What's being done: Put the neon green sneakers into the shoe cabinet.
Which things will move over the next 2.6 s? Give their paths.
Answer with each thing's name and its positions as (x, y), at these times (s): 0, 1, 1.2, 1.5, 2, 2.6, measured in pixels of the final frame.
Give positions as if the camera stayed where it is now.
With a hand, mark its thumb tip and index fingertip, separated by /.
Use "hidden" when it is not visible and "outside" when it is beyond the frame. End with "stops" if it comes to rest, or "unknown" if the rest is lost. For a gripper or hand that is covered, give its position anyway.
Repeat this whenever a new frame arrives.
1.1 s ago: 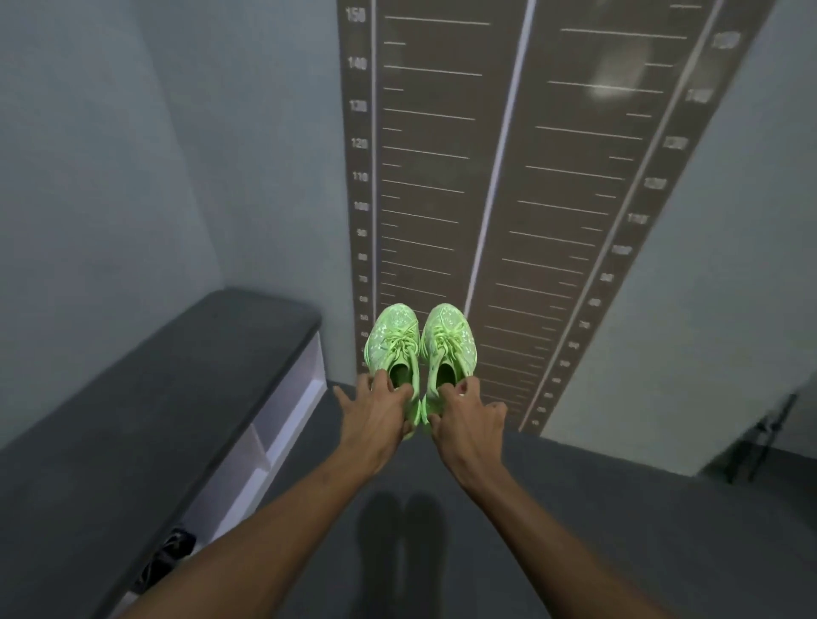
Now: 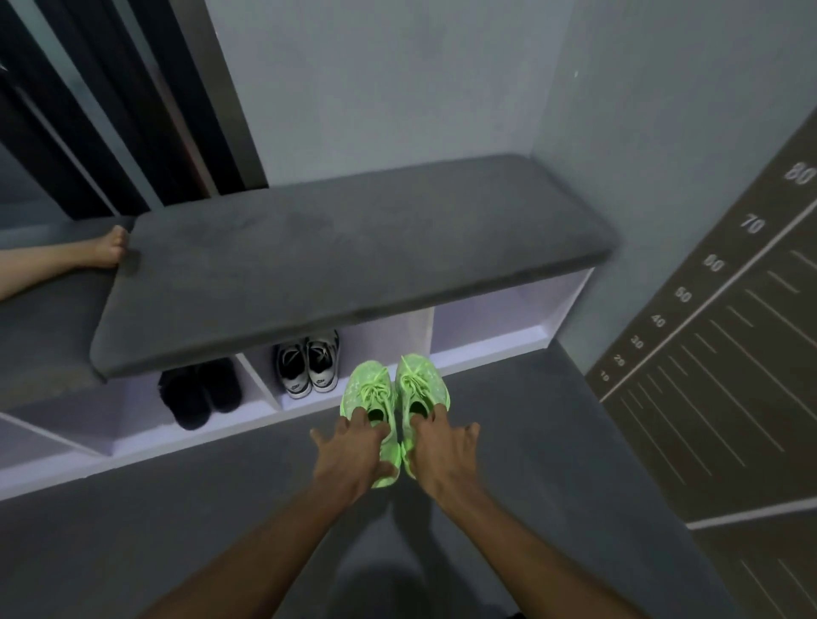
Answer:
neon green sneaker: (371, 415) (359, 365) (360, 358) (359, 351) stops
neon green sneaker: (421, 406) (385, 359) (385, 353) (384, 347) stops
left hand: (393, 468)/(383, 434) (376, 390)/(367, 377) (376, 382)/(366, 370) (374, 376)/(366, 365) (376, 371)/(367, 359) (371, 369)/(363, 352)
right hand: (418, 445)/(416, 433) (389, 379)/(388, 369) (389, 371)/(387, 363) (387, 369)/(387, 361) (387, 362)/(386, 353) (384, 370)/(382, 352)

